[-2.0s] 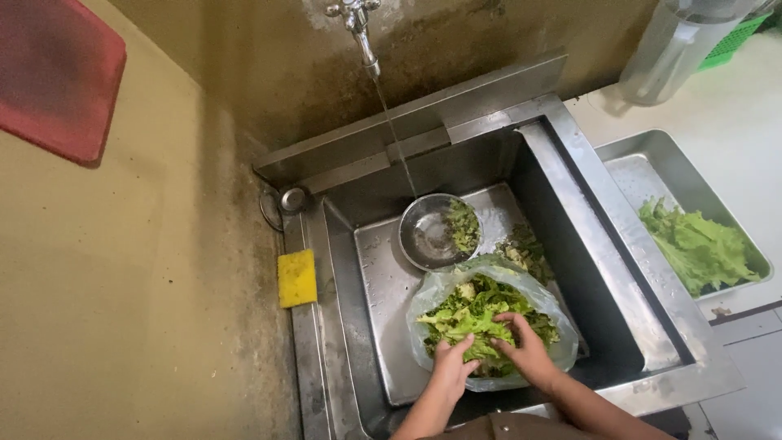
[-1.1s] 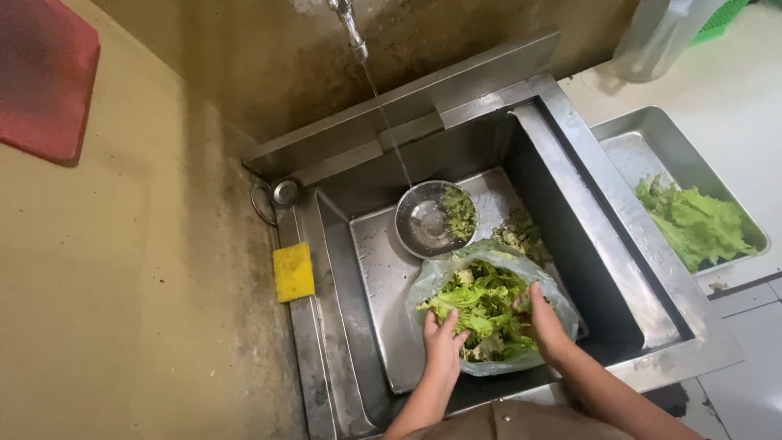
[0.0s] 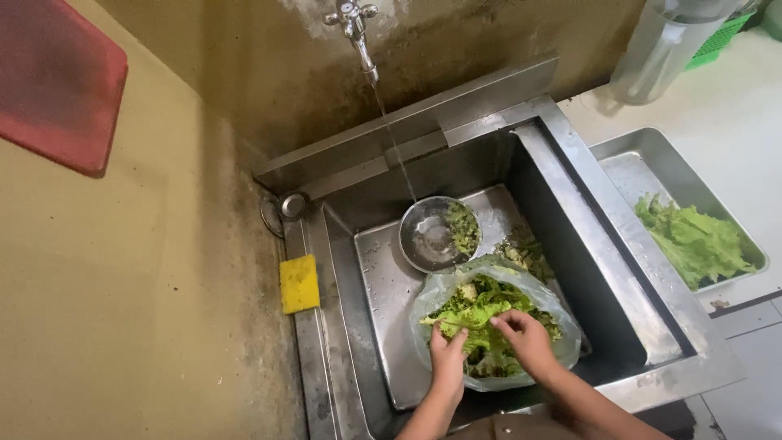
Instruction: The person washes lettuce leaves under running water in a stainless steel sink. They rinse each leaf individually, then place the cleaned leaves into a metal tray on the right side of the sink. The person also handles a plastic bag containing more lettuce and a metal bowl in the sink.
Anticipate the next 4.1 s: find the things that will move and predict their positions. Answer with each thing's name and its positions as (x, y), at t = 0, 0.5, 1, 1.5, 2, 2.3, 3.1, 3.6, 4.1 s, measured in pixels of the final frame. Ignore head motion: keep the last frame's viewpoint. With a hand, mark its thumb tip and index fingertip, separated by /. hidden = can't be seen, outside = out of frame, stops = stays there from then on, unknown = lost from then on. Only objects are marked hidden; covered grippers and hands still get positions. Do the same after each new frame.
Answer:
green lettuce leaf: (469, 320) (469, 324) (467, 319) (466, 323) (467, 324) (462, 326) (468, 319) (463, 313) (404, 170)
left hand: (465, 329)/(446, 314) (457, 325)/(443, 316) (469, 332)/(452, 319) (476, 337)/(467, 323) (459, 326)/(434, 318) (450, 322)/(426, 321) (473, 337)/(468, 328) (482, 325)/(464, 323) (407, 170)/(392, 176)
right hand: (492, 320)/(493, 329) (515, 331)/(506, 321) (484, 329)/(488, 331) (481, 334)/(492, 343) (495, 326)/(502, 338) (520, 328)/(498, 318) (482, 329)/(485, 293) (474, 307)/(483, 321) (399, 161)/(413, 147)

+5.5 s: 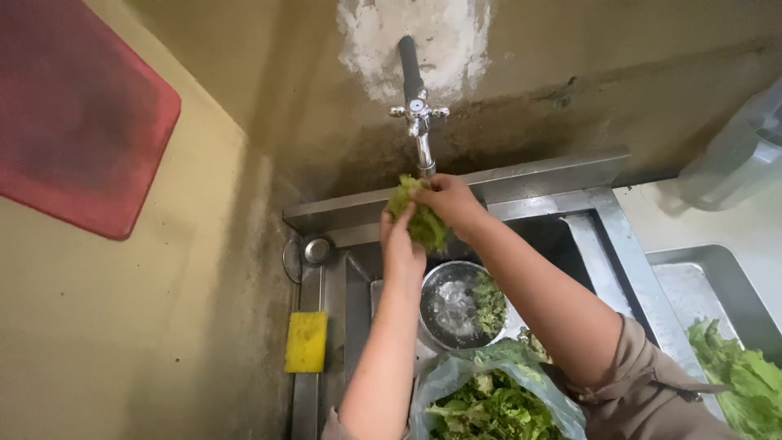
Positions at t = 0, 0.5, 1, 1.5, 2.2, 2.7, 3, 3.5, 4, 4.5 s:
green lettuce leaf: (417, 213) (417, 209) (418, 209) (429, 218) (415, 196) (413, 188) (416, 187) (418, 193) (409, 202) (401, 192)
left hand: (414, 197)/(401, 195) (412, 202)/(408, 197) (418, 209)/(415, 205) (418, 214)/(421, 212) (411, 234)/(409, 228) (436, 261)/(437, 235) (440, 261)/(439, 231) (498, 392)/(501, 389) (421, 209)/(380, 178) (392, 174)/(387, 169)
right hand: (412, 194)/(412, 197) (408, 193)/(419, 192) (413, 184)/(423, 182) (418, 194)/(430, 160) (417, 187)/(412, 163) (417, 187)/(420, 162) (415, 181)/(415, 167) (415, 176)/(413, 170) (408, 190)/(414, 184) (411, 204)/(413, 204)

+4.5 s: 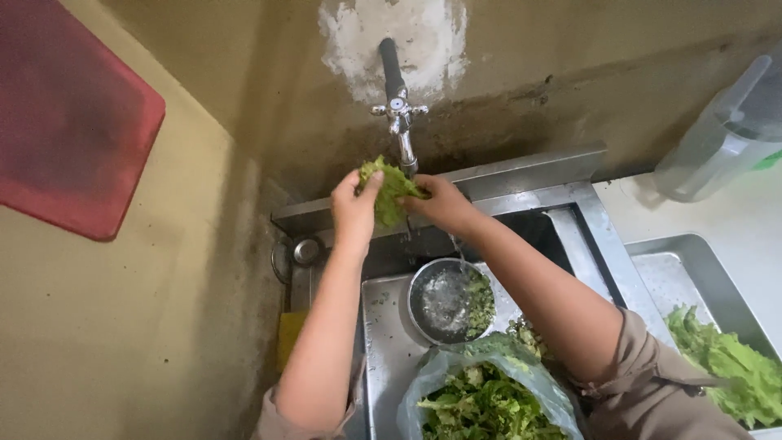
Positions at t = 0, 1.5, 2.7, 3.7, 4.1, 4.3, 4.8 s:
green lettuce leaf: (389, 189) (405, 204) (405, 208) (407, 220) (408, 223) (412, 220) (402, 213)
left hand: (380, 172)/(375, 167) (408, 184)/(405, 181) (408, 198)/(398, 192) (395, 188)/(392, 172) (389, 187)/(389, 184) (377, 164)/(368, 187) (390, 202)/(392, 204)
right hand: (399, 201)/(401, 201) (409, 185)/(405, 175) (403, 186)/(411, 172) (408, 194)/(412, 170) (401, 201)/(399, 200) (400, 187)/(398, 185) (405, 174)/(397, 167)

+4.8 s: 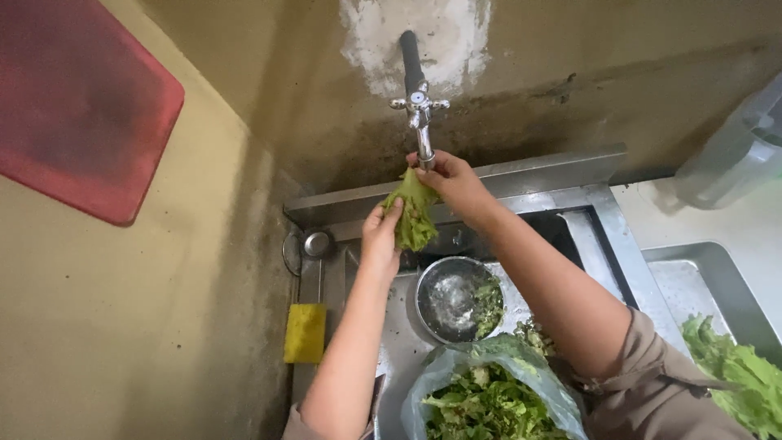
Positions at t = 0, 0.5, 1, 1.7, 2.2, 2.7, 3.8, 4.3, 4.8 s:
green lettuce leaf: (413, 210) (424, 197) (418, 194) (408, 195) (418, 200) (433, 190) (405, 186) (407, 202) (412, 202)
left hand: (401, 199)/(403, 200) (423, 217)/(418, 212) (416, 207)/(411, 203) (403, 218)/(396, 195) (427, 233)/(435, 200) (401, 231)/(388, 214) (414, 224)/(419, 226) (376, 200)/(401, 197) (403, 201)/(401, 199)
right hand: (418, 170)/(410, 164) (420, 174)/(419, 176) (420, 185)/(420, 173) (421, 176)/(420, 168) (411, 173)/(402, 175) (444, 136)/(411, 150) (393, 180)/(399, 178) (400, 176)/(407, 177) (397, 197)/(410, 170)

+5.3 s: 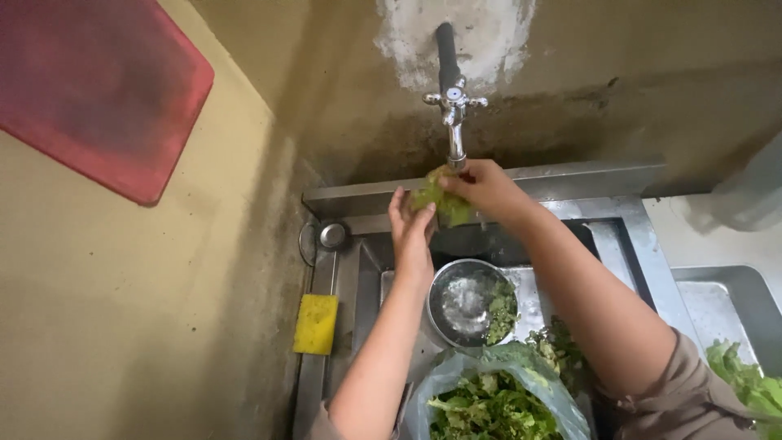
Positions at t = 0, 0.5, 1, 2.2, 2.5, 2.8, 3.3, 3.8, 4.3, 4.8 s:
green lettuce leaf: (441, 198) (443, 209) (454, 220) (444, 211) (437, 201) (428, 197) (444, 208) (448, 212) (444, 203) (455, 207)
left hand: (435, 202)/(401, 186) (433, 184)/(429, 186) (457, 195)/(445, 191) (429, 183)/(434, 188) (425, 164)/(430, 177) (430, 190)/(430, 185) (466, 227)/(451, 197) (398, 210)/(430, 204) (432, 217)/(432, 220) (415, 212)/(450, 223)
right hand: (439, 184)/(441, 189) (433, 199)/(438, 188) (457, 173)/(452, 189) (436, 195)/(439, 171) (438, 188)/(436, 173) (445, 185)/(462, 169) (444, 163)/(441, 175) (448, 174)/(441, 181) (454, 178)/(450, 179) (465, 167)/(459, 178)

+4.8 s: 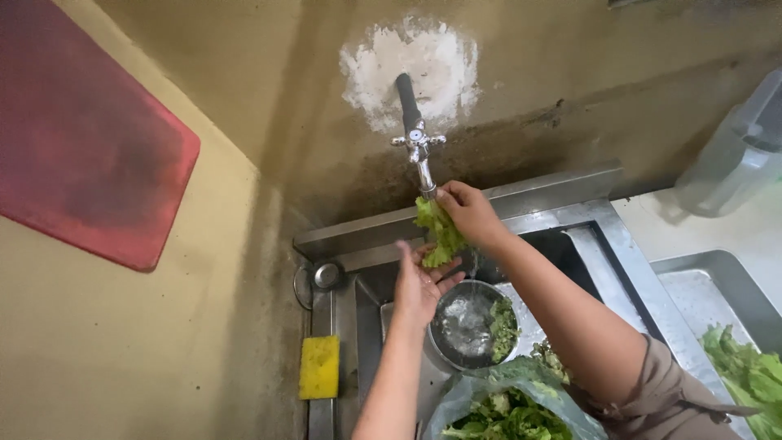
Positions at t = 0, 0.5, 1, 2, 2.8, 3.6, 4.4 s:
green lettuce leaf: (437, 231) (433, 226) (433, 231) (427, 224) (411, 226) (438, 212) (427, 226)
left hand: (400, 241)/(434, 247) (415, 232)/(429, 237) (397, 229)/(424, 238) (419, 226)/(410, 234) (415, 215)/(406, 207) (446, 228)/(446, 213) (395, 225)/(423, 222)
right hand: (441, 193)/(437, 204) (440, 193)/(436, 202) (427, 212)/(429, 211) (426, 208)/(430, 204) (414, 241)/(430, 215) (421, 210)/(431, 183) (406, 188)/(414, 182)

